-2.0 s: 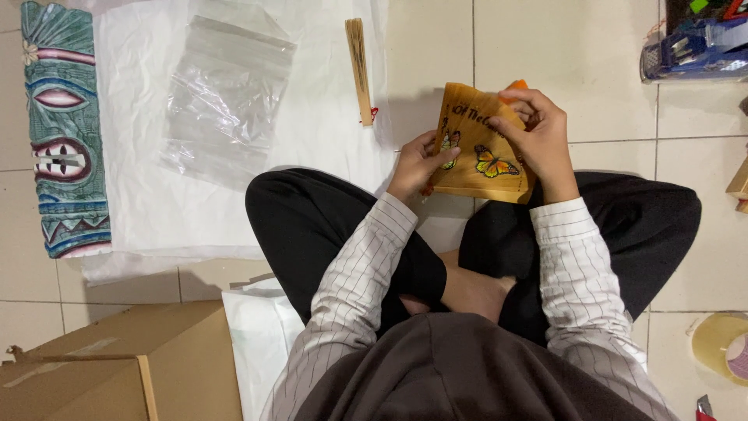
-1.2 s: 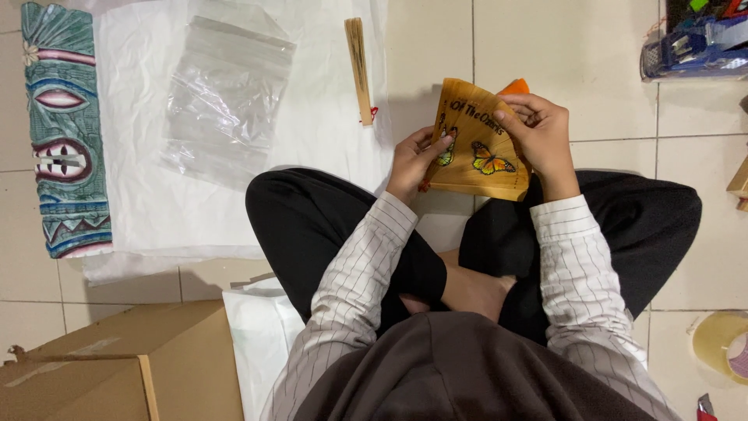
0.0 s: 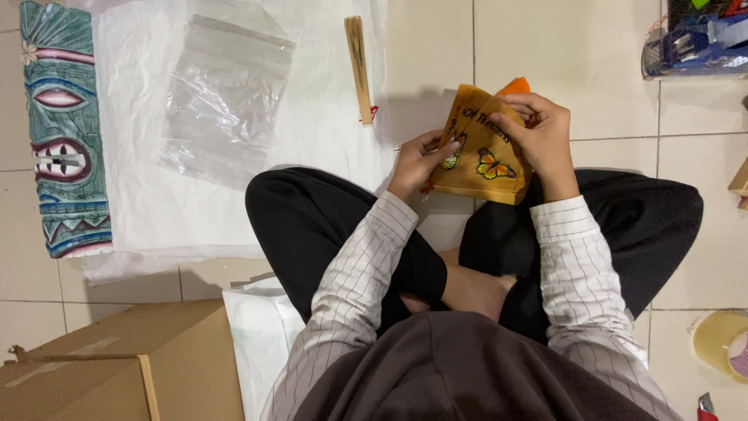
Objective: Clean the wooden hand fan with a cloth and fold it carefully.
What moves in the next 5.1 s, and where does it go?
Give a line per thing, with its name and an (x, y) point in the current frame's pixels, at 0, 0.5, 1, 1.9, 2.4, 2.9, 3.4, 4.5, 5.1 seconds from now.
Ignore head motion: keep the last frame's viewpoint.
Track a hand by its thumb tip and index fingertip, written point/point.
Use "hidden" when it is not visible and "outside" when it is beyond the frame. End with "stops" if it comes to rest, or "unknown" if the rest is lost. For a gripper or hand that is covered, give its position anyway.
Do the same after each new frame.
wooden hand fan with butterflies: (482, 147) (481, 146) (478, 141) (462, 122) (471, 127) (475, 134) (480, 139) (482, 149) (480, 148)
left hand: (462, 143)/(456, 131) (460, 138)/(456, 130) (450, 129)/(449, 123) (420, 116)/(419, 112) (431, 126)/(435, 116) (446, 125)/(444, 119) (455, 128)/(451, 123) (458, 140)/(458, 133) (457, 135)/(455, 128)
right hand: (484, 117)/(497, 95) (484, 115)/(495, 92) (489, 113)/(501, 90) (493, 114)/(504, 100) (502, 112)/(513, 85) (492, 114)/(507, 89) (493, 112)/(507, 84) (485, 119)/(500, 89) (487, 113)/(499, 94)

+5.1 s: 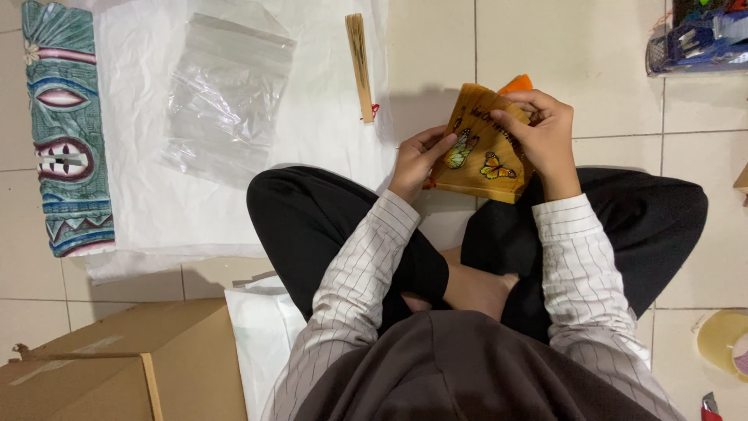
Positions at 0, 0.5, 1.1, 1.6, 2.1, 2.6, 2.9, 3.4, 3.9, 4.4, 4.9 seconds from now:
wooden hand fan with butterflies: (482, 146) (479, 143) (476, 138) (461, 120) (461, 121) (455, 118) (459, 123) (474, 142) (476, 144) stops
left hand: (458, 133)/(456, 126) (452, 128)/(450, 122) (445, 125)/(442, 118) (416, 113)/(416, 106) (418, 114)/(416, 107) (406, 115)/(405, 110) (413, 116)/(410, 113) (441, 124)/(435, 117) (448, 125)/(441, 117) (451, 131)/(445, 123) (453, 135)/(446, 125)
right hand: (488, 112)/(501, 92) (489, 111)/(503, 91) (493, 109)/(507, 92) (489, 118)/(499, 94) (494, 113)/(506, 95) (494, 110)/(505, 95) (499, 110)/(513, 82) (490, 113)/(501, 89) (486, 115)/(498, 97) stops

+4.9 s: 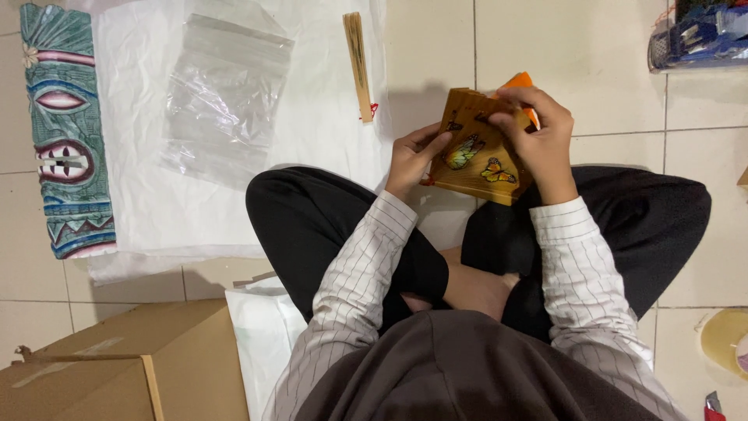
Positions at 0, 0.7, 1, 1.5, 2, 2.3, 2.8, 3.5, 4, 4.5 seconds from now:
wooden hand fan with butterflies: (478, 146) (478, 147) (477, 143) (474, 140) (474, 140) (473, 143) (467, 134) (445, 117) (427, 105) (410, 97)
left hand: (455, 132)/(449, 122) (452, 129)/(447, 121) (445, 126)/(441, 117) (439, 123)/(436, 113) (442, 125)/(438, 112) (457, 135)/(449, 129) (441, 122)/(436, 124) (408, 115)/(403, 115) (385, 107)/(387, 103) (367, 110)/(368, 120)

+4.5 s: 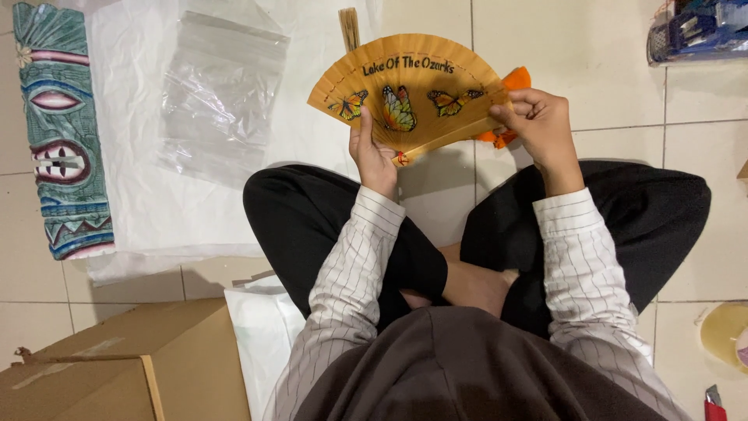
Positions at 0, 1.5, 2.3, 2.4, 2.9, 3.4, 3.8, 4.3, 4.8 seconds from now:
wooden hand fan with butterflies: (407, 95) (456, 120) (469, 137) (469, 137) (483, 125) (479, 137) (463, 157) (469, 154) (470, 148)
left hand: (364, 108)/(364, 118) (415, 119)/(408, 102) (439, 136)/(437, 125) (440, 135)/(437, 125) (451, 135)/(449, 128) (425, 128)/(427, 115) (428, 137)/(426, 136) (439, 134)/(438, 134) (444, 131)/(444, 133)
right hand: (490, 108)/(498, 97) (498, 108)/(508, 86) (488, 111)/(498, 90) (491, 111)/(499, 94) (510, 93)/(517, 77) (517, 93)/(529, 76) (507, 122)/(507, 101) (495, 99)/(502, 85) (499, 98)/(507, 91)

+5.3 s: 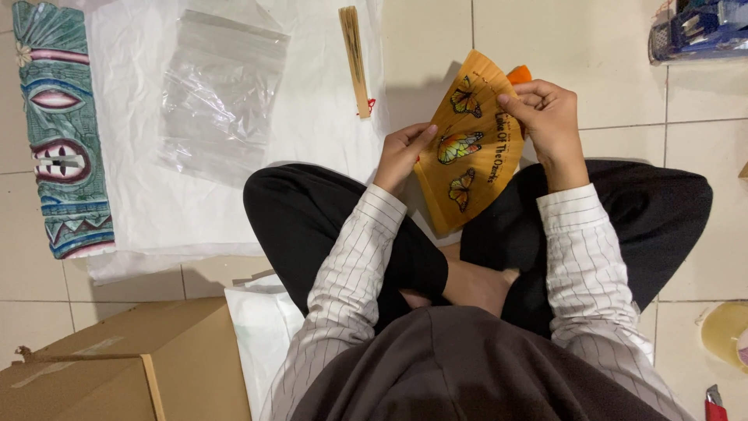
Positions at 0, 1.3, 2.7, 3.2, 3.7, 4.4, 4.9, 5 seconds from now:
wooden hand fan with butterflies: (469, 144) (468, 151) (463, 153) (463, 146) (460, 142) (450, 131) (441, 128) (435, 124)
left hand: (439, 124)/(440, 123) (438, 127)/(440, 120) (438, 126)/(437, 121) (428, 120)/(429, 113) (426, 119)/(423, 112) (408, 109)/(408, 104) (384, 108)/(396, 111) (380, 104)/(395, 105)
right hand: (497, 96)/(507, 90) (496, 98)/(500, 89) (486, 98)/(491, 87) (490, 94)/(495, 83) (488, 96)/(494, 84) (483, 101)/(490, 98) (475, 107)/(481, 101) (475, 110)/(482, 103)

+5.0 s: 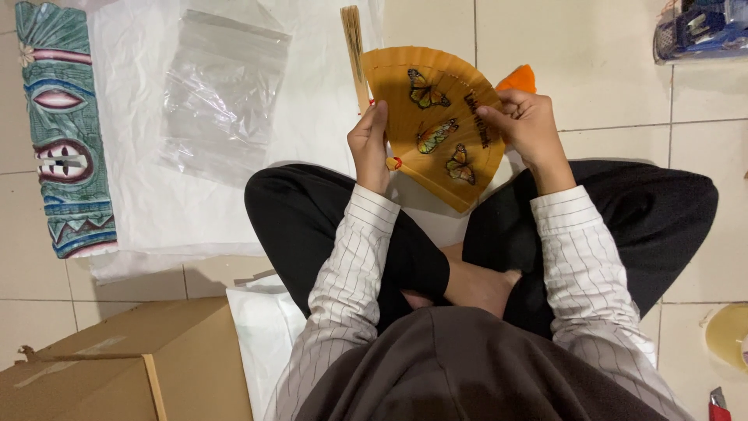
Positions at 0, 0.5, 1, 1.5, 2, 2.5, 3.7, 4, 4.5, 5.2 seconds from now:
wooden hand fan with butterflies: (437, 123) (422, 110) (396, 97) (380, 93) (424, 83) (433, 81) (420, 70) (416, 66) (377, 60) (455, 94)
orange cloth: (519, 80) (519, 80) (519, 80) (519, 80) (519, 80) (519, 80) (519, 80) (519, 80) (519, 80) (605, 81)
left hand: (382, 102)/(397, 104) (360, 105)/(372, 108) (330, 111)/(343, 109) (314, 107)/(325, 102) (384, 106)/(384, 92) (394, 108)/(400, 96) (381, 106)/(375, 87) (379, 107)/(383, 86) (393, 108)/(381, 86) (440, 115)/(441, 101)
right hand: (478, 109)/(485, 101) (475, 103)/(481, 97) (473, 109)/(480, 101) (460, 112)/(466, 109) (521, 82)/(520, 77) (531, 75)/(532, 77) (517, 81)/(517, 78) (515, 83)/(514, 75) (528, 74)/(514, 66) (612, 77)/(622, 68)

